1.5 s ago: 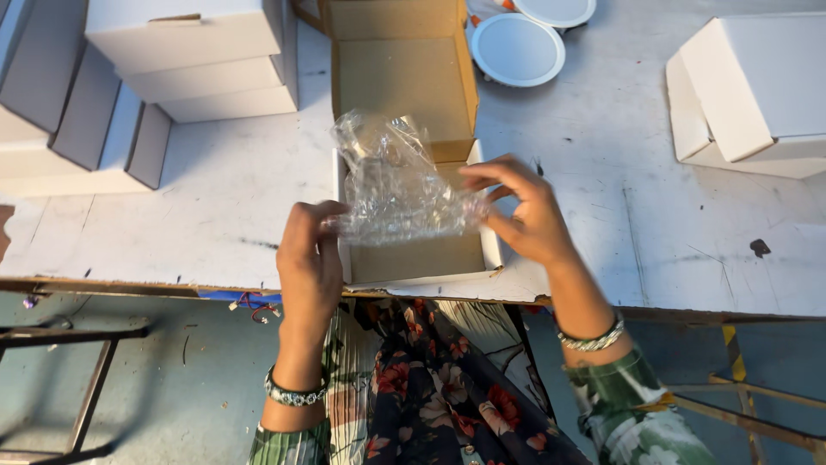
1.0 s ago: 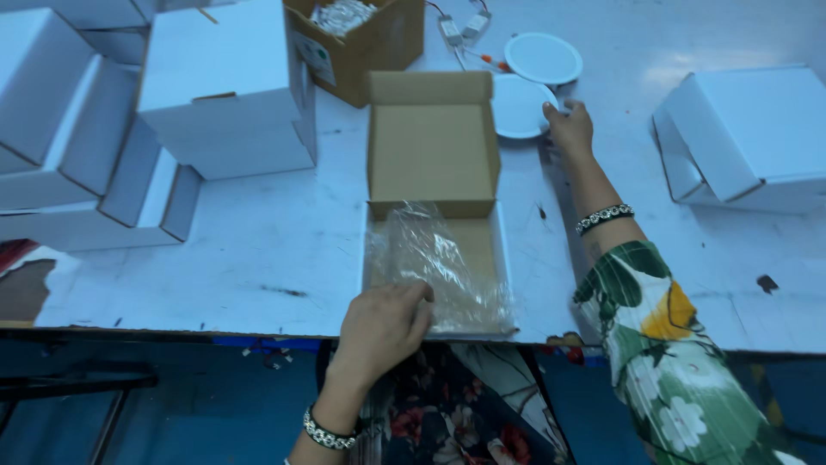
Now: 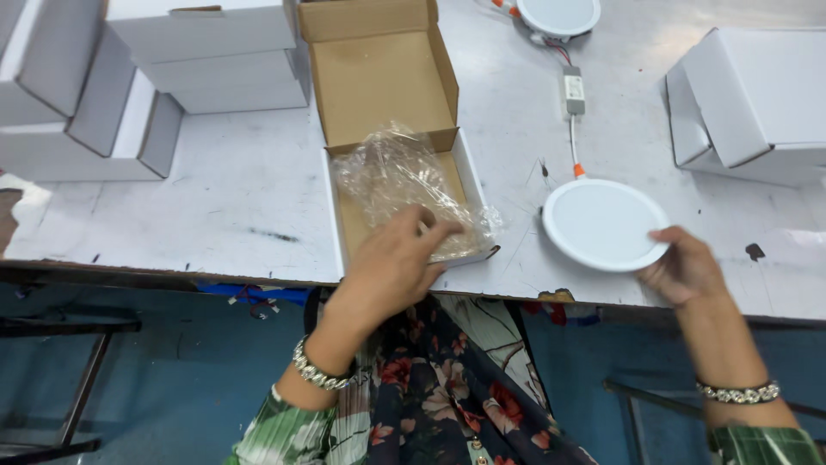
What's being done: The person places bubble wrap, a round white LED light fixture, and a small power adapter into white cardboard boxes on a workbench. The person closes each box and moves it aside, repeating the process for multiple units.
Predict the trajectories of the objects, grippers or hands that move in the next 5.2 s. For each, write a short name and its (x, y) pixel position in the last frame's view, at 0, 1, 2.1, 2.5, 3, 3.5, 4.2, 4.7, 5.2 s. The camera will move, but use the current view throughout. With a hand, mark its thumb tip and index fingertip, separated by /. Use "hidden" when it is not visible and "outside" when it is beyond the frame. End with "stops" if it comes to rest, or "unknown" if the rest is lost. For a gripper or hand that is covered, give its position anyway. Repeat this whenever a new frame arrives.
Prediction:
clear plastic bag: (410, 194) (423, 128) (510, 194) (488, 228) (619, 166) (400, 176) (387, 183) (382, 186) (391, 197)
round white LED light: (604, 225) (463, 244) (525, 180) (511, 232) (643, 167) (386, 189) (380, 195) (379, 198) (388, 203)
small white power adapter: (573, 90) (595, 204) (630, 234) (600, 215) (573, 202) (548, 191) (535, 210) (472, 148) (442, 154)
left hand: (442, 261)/(449, 227) (491, 210)/(501, 193) (429, 226)/(447, 211) (470, 196)/(489, 176) (527, 232)/(534, 199) (433, 303)/(439, 272) (476, 264)/(448, 210) (470, 258)/(439, 226) (396, 189)/(389, 157)
right hand: (659, 229)/(633, 215) (488, 277)/(498, 237) (518, 251)/(502, 209) (538, 251)/(501, 230) (562, 214)/(549, 199) (431, 214)/(414, 190) (550, 178)/(554, 176) (474, 143)/(486, 110) (406, 167)/(401, 143)

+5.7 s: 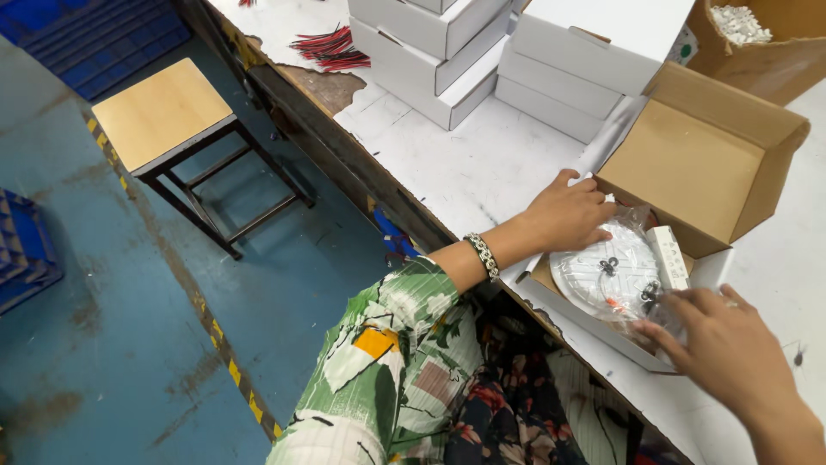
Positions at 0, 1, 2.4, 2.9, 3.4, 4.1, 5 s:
white cardboard box: (645, 245) (642, 275) (626, 283) (643, 284) (672, 293) outside outside
left hand: (604, 230)/(605, 207) (556, 264)/(572, 231) (529, 305)/(519, 281) (533, 308)/(563, 262) (566, 330)/(585, 291) outside (603, 320)/(613, 309)
right hand: (650, 319)/(671, 296) (728, 413)/(753, 346) (691, 383)/(689, 380) (667, 393)/(710, 343) (702, 384)/(735, 365) outside outside

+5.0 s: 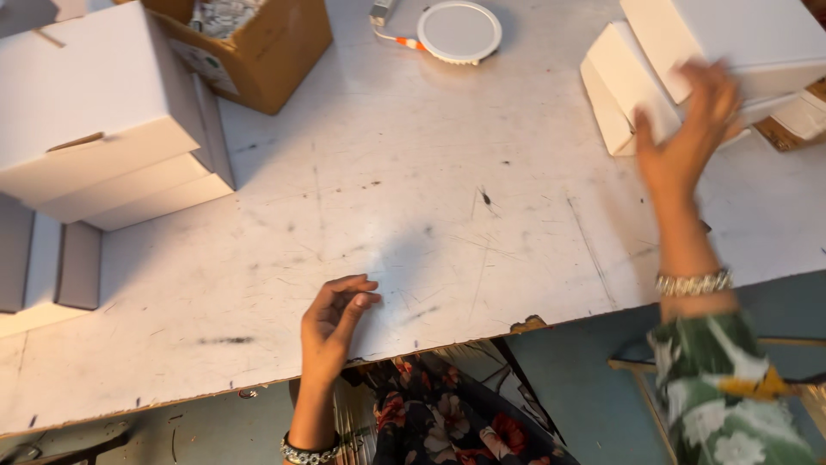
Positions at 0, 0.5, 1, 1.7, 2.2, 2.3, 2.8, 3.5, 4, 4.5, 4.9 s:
white cardboard box: (736, 39) (680, 52) stops
white cardboard box: (88, 103) (88, 103) (196, 163) (396, 272) (412, 234) (417, 207) (398, 207) (354, 265) (353, 267) (365, 263) (365, 263)
clear plastic bag: hidden hidden hidden hidden hidden hidden hidden (367, 314) (388, 299) (410, 274) (416, 280)
left hand: (363, 301)/(363, 283) (218, 180)/(154, 130) unknown
right hand: (631, 118)/(663, 81) (444, 310)/(443, 299) (444, 312)/(443, 299) (494, 276)/(488, 222) (504, 246)/(479, 228) (503, 239)/(480, 228) (486, 252)/(491, 211) (452, 259)/(440, 226) (460, 230)/(459, 201) (430, 266)/(439, 236) (457, 242)/(463, 233)

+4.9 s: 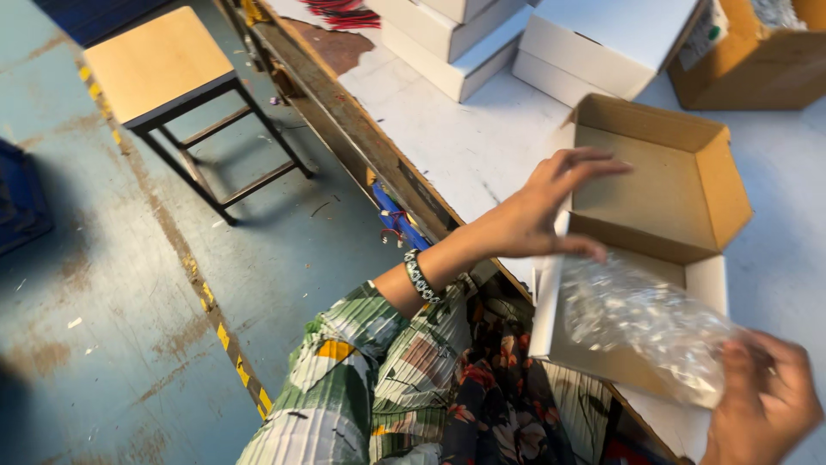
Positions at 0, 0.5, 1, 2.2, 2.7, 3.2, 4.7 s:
clear plastic bag: (645, 323) (682, 308) (602, 164) (645, 191) outside (796, 169) outside
left hand: (590, 248)/(607, 184) (611, 314)/(672, 264) (542, 130)/(548, 123) (662, 224)/(686, 199) outside outside (730, 402)/(777, 407)
right hand: (728, 342)/(741, 343) (795, 328)/(779, 315) (802, 324)/(805, 318) outside (821, 428)/outside outside outside

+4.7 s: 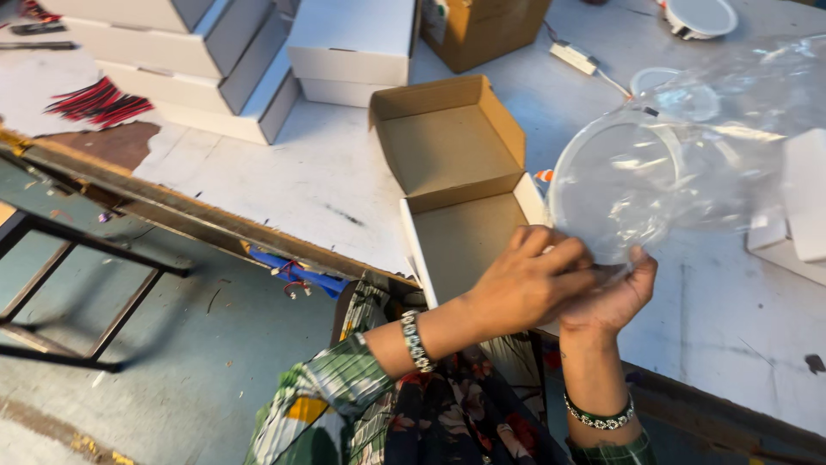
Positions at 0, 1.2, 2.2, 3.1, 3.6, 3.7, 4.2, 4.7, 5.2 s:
clear plastic bag: (684, 161) (730, 258) (621, 182) (494, 244) (488, 248) (468, 246) (476, 255) (464, 266) (463, 243)
round white LED light: (617, 185) (735, 282) (620, 169) (470, 238) (471, 239) (465, 244) (462, 254) (459, 260) (462, 245)
small white power adapter: hidden hidden hidden (586, 313) (595, 289) (610, 281) (542, 227) (520, 252) (527, 231)
left hand: (569, 295)/(593, 281) (587, 246)/(589, 237) (571, 289)/(574, 275) (507, 315)/(513, 297) (525, 304)/(535, 278) (521, 306)/(518, 289) (503, 277)/(507, 259) (505, 234)/(495, 217) (518, 263)/(525, 248)
right hand: (644, 249)/(620, 214) (688, 264)/(678, 250) (655, 205)/(646, 185) (513, 296)/(479, 256) (577, 309)/(604, 281) (591, 291)/(616, 267) (535, 253)/(560, 204) (517, 281)/(523, 247) (550, 301)/(550, 273)

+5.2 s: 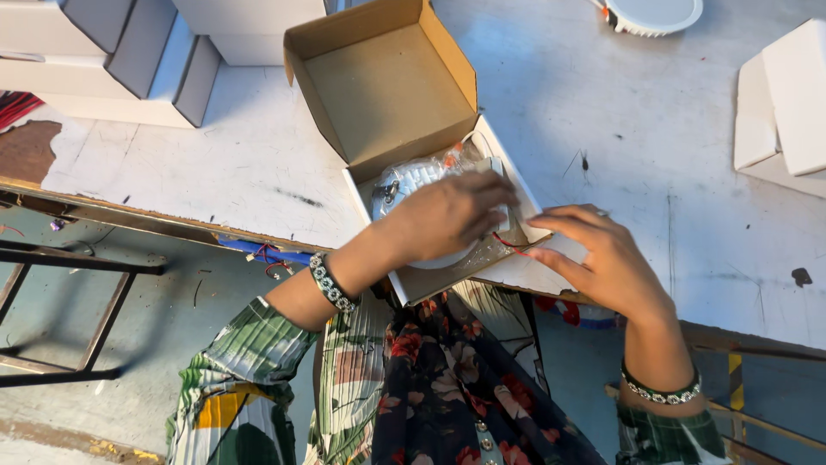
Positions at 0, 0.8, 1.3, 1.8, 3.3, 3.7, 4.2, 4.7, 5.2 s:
white cardboard box: (429, 178) (418, 178) (415, 177) (448, 133) (454, 138) (441, 129) (432, 153) (432, 157) (450, 123)
clear plastic bag: (432, 207) (429, 209) (409, 213) (430, 147) (436, 160) (420, 150) (412, 153) (429, 166) (432, 151)
round white LED light: (429, 213) (416, 155) stops
small white power adapter: (497, 191) (467, 173) (467, 173) (467, 173) (467, 173) (487, 161) (473, 194) (443, 188) (443, 188)
left hand: (494, 223)/(500, 204) (453, 299)/(459, 260) (391, 301)/(394, 283) (411, 214)/(406, 200) (389, 171)/(384, 140) (488, 204)/(492, 181) (488, 182)/(474, 163) (432, 182)/(362, 113) (425, 148)/(371, 54)
right hand: (532, 259)/(530, 227) (487, 246)/(473, 234) (547, 78)/(486, 98) (576, 145)/(582, 54) (528, 146)/(573, 95) (542, 143)/(566, 90) (524, 173)/(552, 133) (515, 171)/(539, 131) (551, 123)/(588, 73)

